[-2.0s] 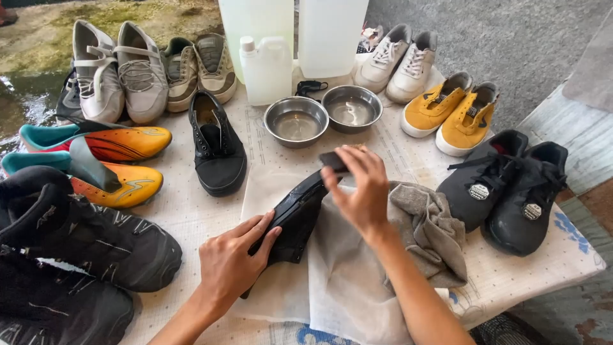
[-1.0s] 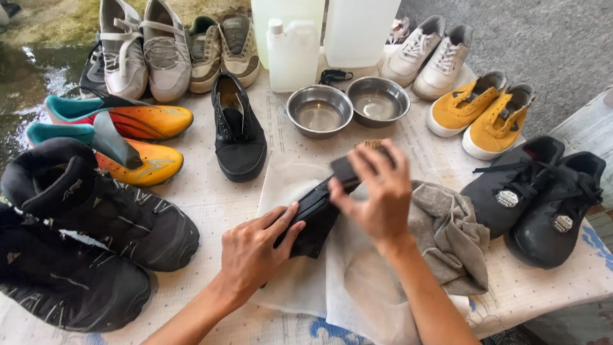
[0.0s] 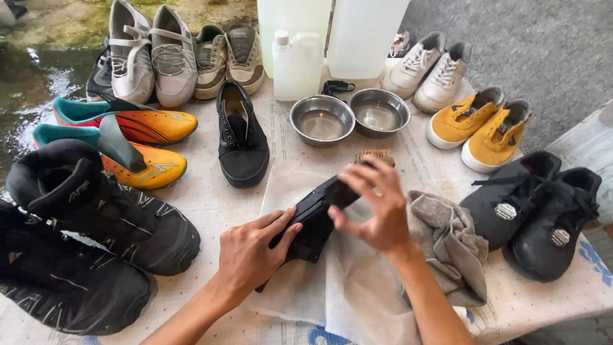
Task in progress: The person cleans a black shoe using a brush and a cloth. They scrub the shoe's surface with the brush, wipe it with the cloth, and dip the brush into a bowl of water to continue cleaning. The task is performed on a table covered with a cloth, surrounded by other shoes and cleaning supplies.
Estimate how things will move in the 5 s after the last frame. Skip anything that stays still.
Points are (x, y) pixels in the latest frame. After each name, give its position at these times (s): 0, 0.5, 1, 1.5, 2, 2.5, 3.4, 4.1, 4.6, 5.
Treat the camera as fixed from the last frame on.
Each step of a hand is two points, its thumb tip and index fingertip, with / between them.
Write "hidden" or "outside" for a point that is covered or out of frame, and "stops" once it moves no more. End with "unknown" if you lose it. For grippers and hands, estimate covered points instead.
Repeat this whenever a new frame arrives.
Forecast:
small black scrub brush: (347, 192) (360, 177) (343, 190) (351, 181) (367, 172) (343, 191) (369, 174) stops
right hand: (330, 209)/(342, 175) (341, 191)/(357, 165) (326, 208)/(337, 176) (332, 198)/(348, 166) (349, 183)/(366, 158) (328, 205)/(335, 178) (351, 189)/(363, 162) (357, 181)/(370, 160) (374, 170)/(373, 156) (369, 165)/(370, 156)

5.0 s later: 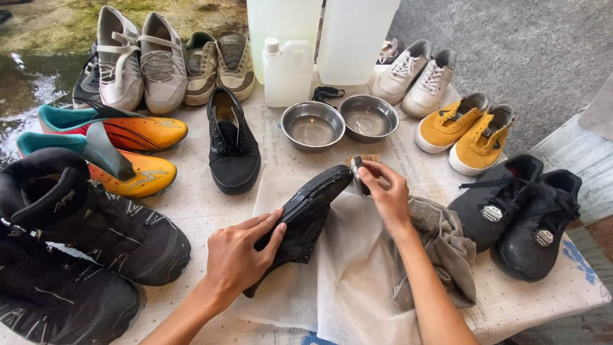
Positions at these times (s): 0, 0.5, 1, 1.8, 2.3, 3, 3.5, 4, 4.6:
small black scrub brush: (362, 175) (364, 170) (363, 170) (364, 175) (362, 174) (366, 172) (359, 177) (351, 182) (351, 181)
right hand: (360, 171)/(361, 162) (352, 174)/(367, 161) (365, 161)/(365, 156) (371, 166)/(367, 184) (364, 174)/(357, 163) (356, 173)/(366, 161) (344, 184)/(354, 165) (338, 191)/(350, 167) (337, 188)/(351, 167)

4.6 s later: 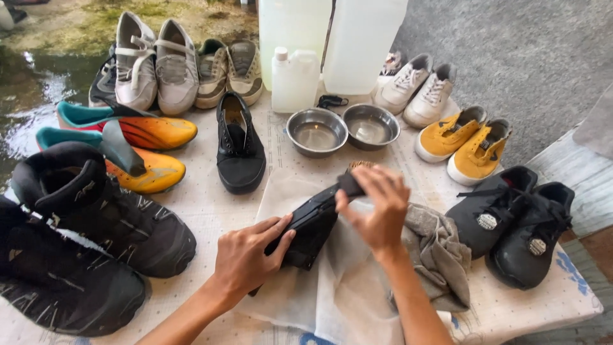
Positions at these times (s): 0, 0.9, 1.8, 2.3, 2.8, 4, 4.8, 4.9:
small black scrub brush: (353, 185) (362, 184) (360, 184) (364, 175) (359, 178) (368, 179) stops
right hand: (340, 191)/(354, 171) (349, 189)/(360, 173) (348, 193)/(360, 171) (357, 177)/(363, 165) (354, 183)/(355, 166) (363, 177)/(362, 171) stops

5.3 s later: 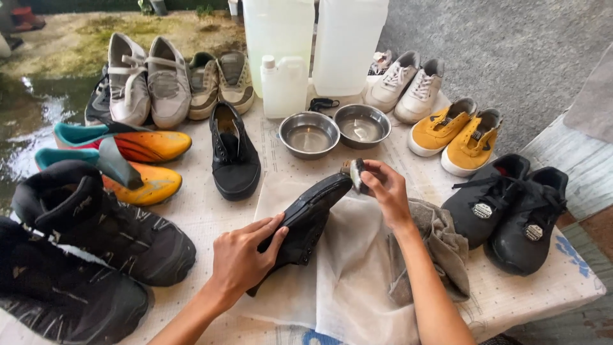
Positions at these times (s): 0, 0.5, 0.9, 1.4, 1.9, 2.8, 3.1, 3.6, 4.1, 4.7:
right hand: (362, 176)/(358, 164) (352, 180)/(357, 165) (348, 178)/(358, 166) (362, 169)/(355, 167) (364, 167)/(363, 190) (372, 163)/(348, 166) (378, 164)/(352, 166) (373, 165)/(356, 166) (359, 173)/(355, 164) (352, 174)/(357, 164)

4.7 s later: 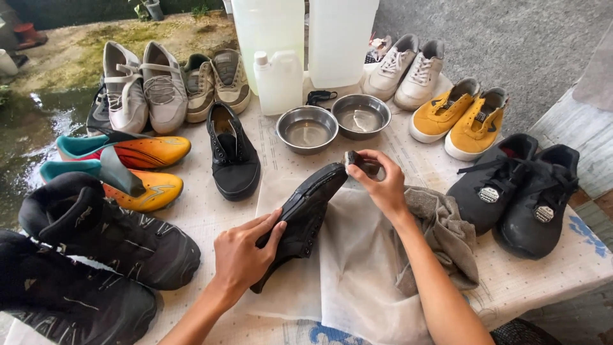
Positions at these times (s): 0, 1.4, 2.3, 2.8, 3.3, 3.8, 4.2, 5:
right hand: (350, 168)/(356, 157) (365, 159)/(358, 152) (376, 151)/(349, 155) (368, 156)/(353, 159) (357, 164)/(355, 153) (346, 174)/(357, 156) (353, 161)/(353, 149) (355, 159)/(354, 151)

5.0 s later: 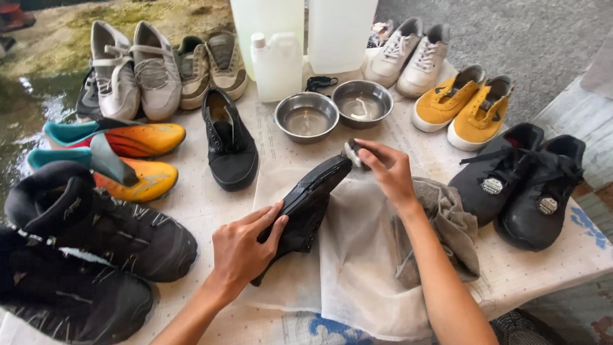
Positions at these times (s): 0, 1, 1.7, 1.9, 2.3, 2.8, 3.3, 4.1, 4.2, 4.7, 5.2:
black canvas shoe: (302, 213) (298, 209) (296, 211) (295, 212) (295, 216) (294, 216) (297, 215) (288, 226) (287, 229) (286, 228) (296, 220)
small black scrub brush: (357, 154) (360, 158) (364, 149) (344, 114) (301, 117) (303, 123) stops
grey cloth: (443, 228) (443, 228) (443, 228) (443, 228) (443, 228) (443, 228) (425, 235) (328, 224) (331, 228) (333, 229) (366, 215)
left hand: (283, 218)/(283, 202) (280, 215)/(281, 202) (282, 220)/(282, 202) (283, 220)/(283, 202) (285, 224)/(281, 207) (283, 223)/(281, 206) (282, 219)/(282, 200) (283, 236)/(231, 175) (285, 238)/(233, 176) (291, 235)/(236, 174) (290, 230)/(242, 171)
right hand: (357, 149)/(355, 141) (347, 165)/(358, 147) (359, 151)/(367, 134) (333, 121)/(344, 100) (290, 128)/(299, 113) (327, 112)/(330, 99) (426, 214)/(416, 191) (268, 228)/(263, 209) (277, 231)/(272, 217) (313, 216)/(302, 207) (372, 186)/(363, 170)

